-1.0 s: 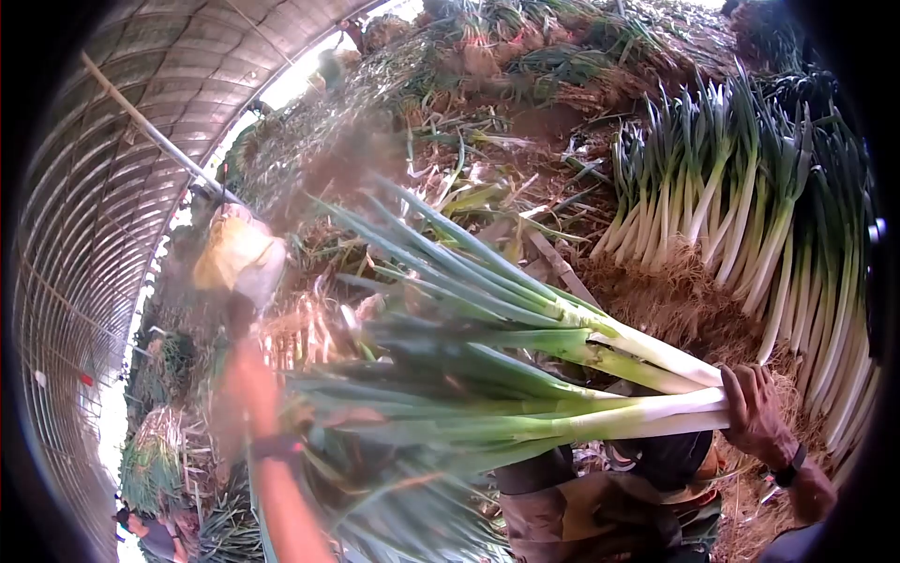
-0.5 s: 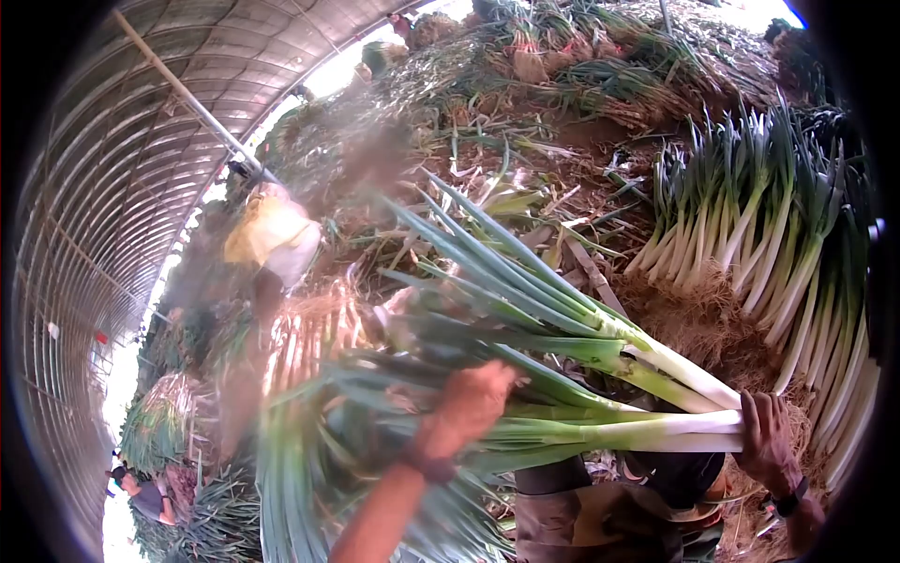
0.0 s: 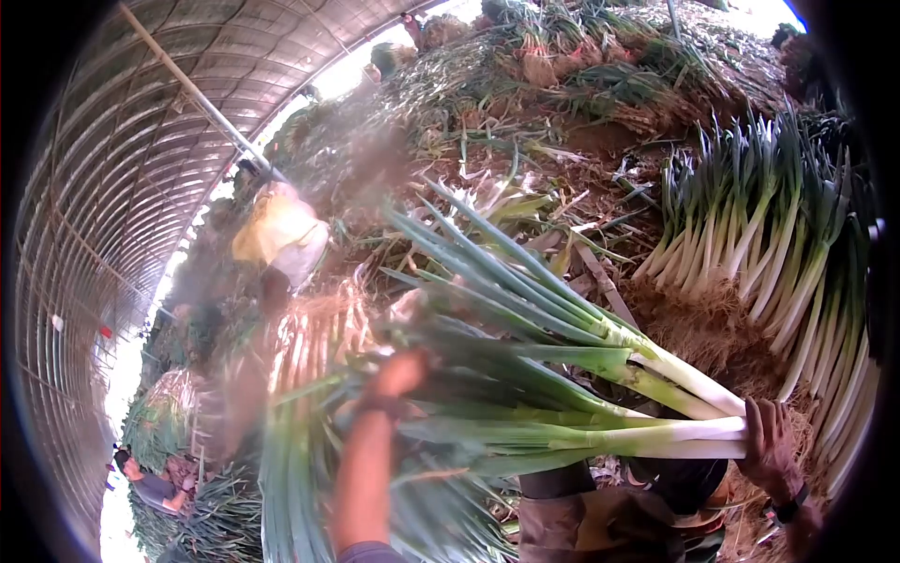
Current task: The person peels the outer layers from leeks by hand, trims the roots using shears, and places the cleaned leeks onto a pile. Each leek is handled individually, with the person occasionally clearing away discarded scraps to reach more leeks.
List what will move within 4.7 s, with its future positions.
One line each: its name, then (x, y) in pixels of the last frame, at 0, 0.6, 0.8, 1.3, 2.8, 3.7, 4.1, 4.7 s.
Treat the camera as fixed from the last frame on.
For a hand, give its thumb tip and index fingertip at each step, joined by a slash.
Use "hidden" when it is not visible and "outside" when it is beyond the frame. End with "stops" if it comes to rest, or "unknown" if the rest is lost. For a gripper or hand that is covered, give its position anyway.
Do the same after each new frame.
bunch of leeks: (591, 390) (596, 386) (604, 375) (613, 380) (617, 386) (576, 380) (567, 375) (562, 381)
left hand: (428, 367)/(428, 363) (412, 359)/(412, 360) (409, 326)/(406, 327) (561, 344)/(558, 328) (571, 363)/(571, 363) (600, 454)/(583, 435) (594, 417)/(577, 404) (582, 418)/(562, 431)
right hand: (745, 440)/(754, 401) (740, 436)/(749, 397) (742, 438)/(750, 397) (754, 433)/(750, 397) (744, 438)/(745, 399) (730, 466)/(730, 396) (726, 465)/(728, 395) (723, 468)/(727, 398)

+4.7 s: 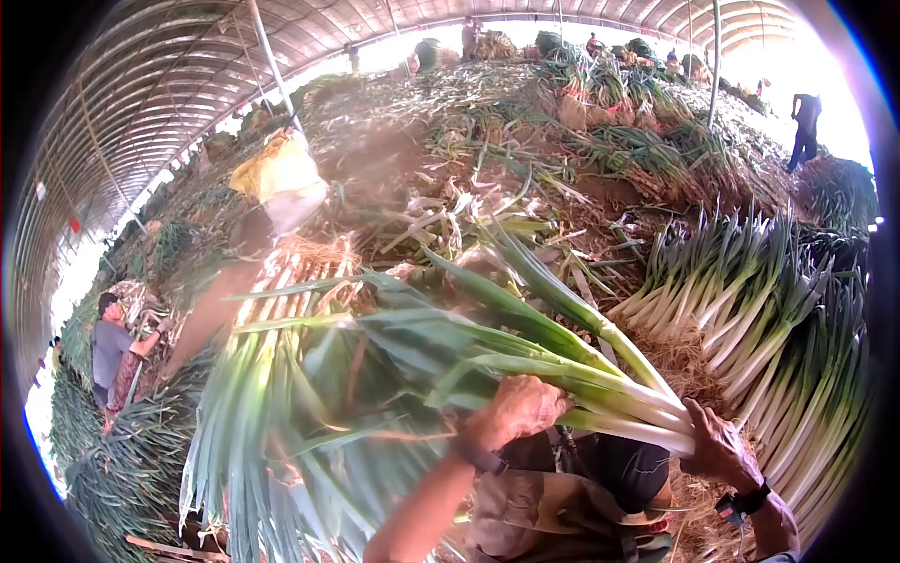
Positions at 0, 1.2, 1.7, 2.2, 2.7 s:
bunch of leeks: (555, 359) (565, 343) (596, 334) (590, 324) (586, 335)
left hand: (566, 396)/(545, 406) (381, 199)/(369, 190) (517, 355)/(516, 333) (578, 362)/(566, 344) (553, 374)/(551, 378)

